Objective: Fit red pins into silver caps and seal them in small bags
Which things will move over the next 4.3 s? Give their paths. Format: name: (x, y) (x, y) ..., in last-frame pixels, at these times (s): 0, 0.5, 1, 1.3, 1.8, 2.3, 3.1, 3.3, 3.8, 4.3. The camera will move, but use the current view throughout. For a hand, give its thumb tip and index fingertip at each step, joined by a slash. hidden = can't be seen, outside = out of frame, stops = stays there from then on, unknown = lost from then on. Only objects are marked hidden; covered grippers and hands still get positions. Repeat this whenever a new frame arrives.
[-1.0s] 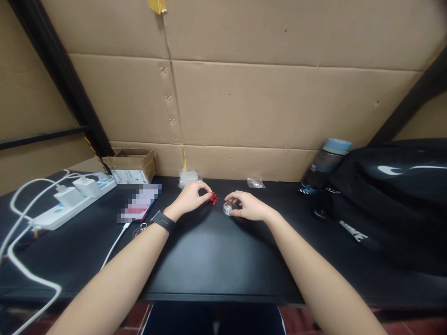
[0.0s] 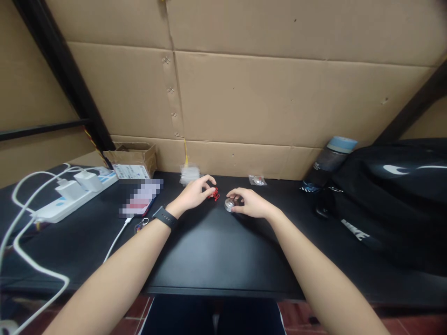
silver cap: (230, 204) (230, 202) (228, 188) (224, 189) (224, 186) (226, 187) (245, 199) (249, 205) (247, 216) (244, 225)
red pin: hidden (218, 192) (221, 189) (222, 187) (222, 186) (226, 187) (247, 198) (250, 204) (249, 214) (246, 224)
left hand: (216, 190)/(215, 186) (218, 193)/(218, 191) (220, 188)/(220, 190) (222, 187)/(222, 188) (221, 186)/(222, 187) (223, 183)/(222, 184) (219, 202)/(222, 204) (218, 205)/(223, 206) (219, 203)/(222, 205) (219, 207)/(224, 206)
right hand: (232, 210)/(227, 199) (232, 209)/(226, 194) (228, 197)/(229, 182) (223, 196)/(227, 182) (226, 190)/(226, 186) (228, 189)/(227, 192) (248, 192)/(249, 196) (252, 195)/(252, 199) (250, 209)/(250, 211) (233, 211)/(227, 197)

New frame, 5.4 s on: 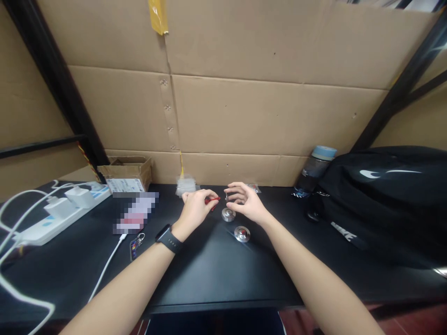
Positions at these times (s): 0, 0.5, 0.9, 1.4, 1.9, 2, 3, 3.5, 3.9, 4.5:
silver cap: (242, 234) (242, 234) (242, 234) (242, 234) (242, 234) (242, 234) (242, 234) (242, 233) (242, 234) (227, 199)
silver cap: (227, 198) (223, 196) (222, 197) (222, 196) (221, 194) (222, 195) (224, 208) (220, 206) (220, 204) (223, 200)
red pin: (243, 233) (243, 233) (243, 233) (243, 233) (243, 233) (243, 233) (243, 233) (243, 231) (238, 219) (231, 200)
red pin: (217, 198) (221, 197) (220, 197) (220, 196) hidden hidden (221, 209) (217, 205) (217, 203) (220, 200)
left hand: (217, 199)/(218, 199) (219, 196)/(221, 198) (219, 196)/(221, 199) (220, 197)/(221, 199) (219, 196)/(220, 198) (219, 197)/(220, 199) (223, 211)/(221, 213) (218, 203)/(218, 206) (216, 202)/(216, 205) (219, 199)/(220, 201)
right hand: (228, 206)/(229, 188) (224, 207)/(228, 188) (222, 207)/(227, 191) (222, 206)/(228, 193) (224, 199)/(222, 197) (224, 199)/(222, 199) (225, 208)/(225, 210) (243, 231)/(242, 230) (247, 235)/(245, 234) (231, 200)/(232, 201)

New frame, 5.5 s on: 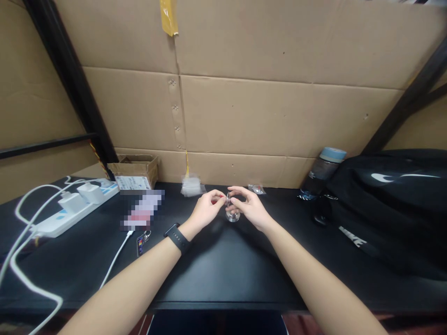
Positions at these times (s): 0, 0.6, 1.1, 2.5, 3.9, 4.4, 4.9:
silver cap: (230, 202) (235, 197) (239, 196) (240, 196) (229, 211) (218, 232) (216, 235)
silver cap: (227, 201) (232, 197) (235, 196) (237, 196) (225, 211) (215, 234) (214, 237)
red pin: hidden (239, 199) (242, 197) (244, 198) (232, 211) (221, 231) hidden
small clear plastic bag: hidden hidden hidden (195, 178) (198, 227) (197, 232) (198, 238)
left hand: (226, 199)/(226, 199) (219, 200)/(220, 198) (199, 206)/(198, 201) (187, 186)/(194, 183) (193, 247)/(196, 249) (205, 263)/(211, 244) (205, 269)/(215, 249)
right hand: (230, 199)/(229, 190) (231, 204)/(231, 190) (234, 202)/(234, 190) (235, 201)/(235, 189) (225, 223)/(219, 208) (218, 248)/(209, 229) (217, 249)/(210, 230)

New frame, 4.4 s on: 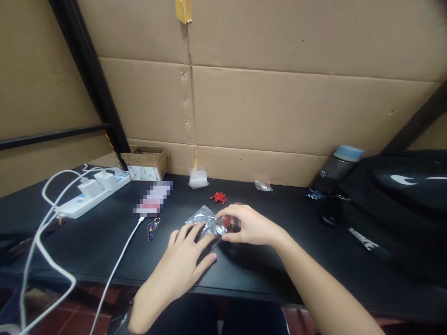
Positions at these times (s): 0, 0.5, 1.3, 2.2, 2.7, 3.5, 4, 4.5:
silver cap: (226, 224) (223, 227) (214, 225) hidden hidden hidden hidden hidden
silver cap: (221, 226) (221, 229) (211, 226) hidden hidden hidden hidden hidden
small clear plastic bag: (204, 223) (205, 228) (208, 229) (208, 238) (202, 226) (205, 227) (202, 232) (249, 183)
left hand: (212, 252)/(217, 235) (211, 258)/(221, 241) (210, 259)/(221, 243) (194, 241)/(205, 229) (196, 236)/(198, 237) (193, 235)/(201, 225) (193, 232)/(191, 216) (194, 233)/(195, 225)
right hand: (225, 240)/(217, 221) (223, 241)/(217, 222) (216, 231)/(210, 217) (220, 237)/(210, 229) (215, 233)/(214, 232) (210, 232)/(205, 221) (211, 235)/(209, 218) (254, 186)/(258, 177)

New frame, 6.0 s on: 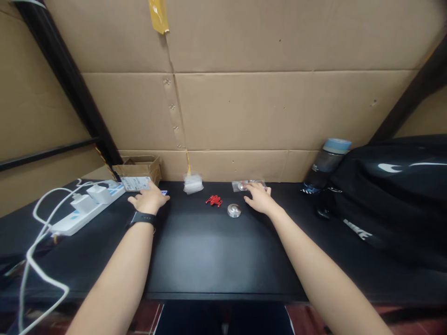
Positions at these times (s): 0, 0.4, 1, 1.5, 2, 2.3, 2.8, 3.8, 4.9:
silver cap: (234, 210) (235, 209) (236, 209) (236, 209) (236, 209) (235, 209) (235, 206) (226, 194) (223, 194)
red pin: hidden hidden hidden hidden hidden hidden (219, 211) (223, 195) (221, 194)
left hand: (169, 194)/(152, 186) (218, 204)/(220, 199) (218, 208)/(221, 206) (219, 209)/(217, 207) (217, 210)/(219, 209) (217, 212)/(219, 211) (219, 210)/(218, 213) (222, 193)/(223, 195) (220, 195)/(222, 196)
right hand: (246, 197)/(243, 190) (237, 219)/(227, 202) (238, 216)/(231, 204) (236, 216)/(232, 205) (237, 216)/(232, 205) (238, 215)/(232, 205) (237, 212)/(231, 201) (225, 201)/(228, 187) (224, 202)/(229, 191)

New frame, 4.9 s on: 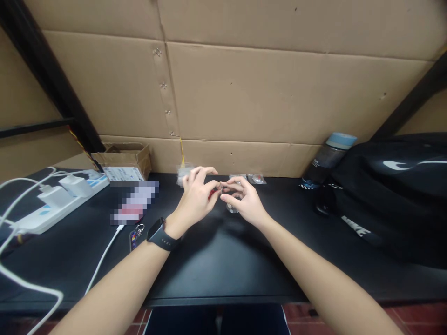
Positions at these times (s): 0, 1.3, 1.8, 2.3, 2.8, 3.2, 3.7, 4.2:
silver cap: (221, 188) (226, 197) (219, 220) stops
red pin: (219, 188) (226, 196) (221, 215) stops
silver cap: (232, 207) (232, 207) (234, 204) (234, 204) (233, 201) (231, 200) (221, 199) (224, 188)
red pin: hidden hidden hidden (202, 195) (199, 194) (196, 193) (207, 181) (220, 186)
left hand: (218, 190)/(219, 190) (225, 197)/(224, 198) (214, 209)/(219, 206) (202, 198)/(203, 193) (195, 195)/(195, 197) (194, 191)/(194, 195) (205, 181)/(207, 183) (218, 187)/(220, 187)
right hand: (222, 197)/(228, 185) (230, 191)/(228, 194) (235, 211)/(230, 203) (236, 208)/(228, 197) (236, 206)/(231, 195) (232, 207)/(228, 195) (222, 209)/(219, 197) (223, 197)/(227, 181)

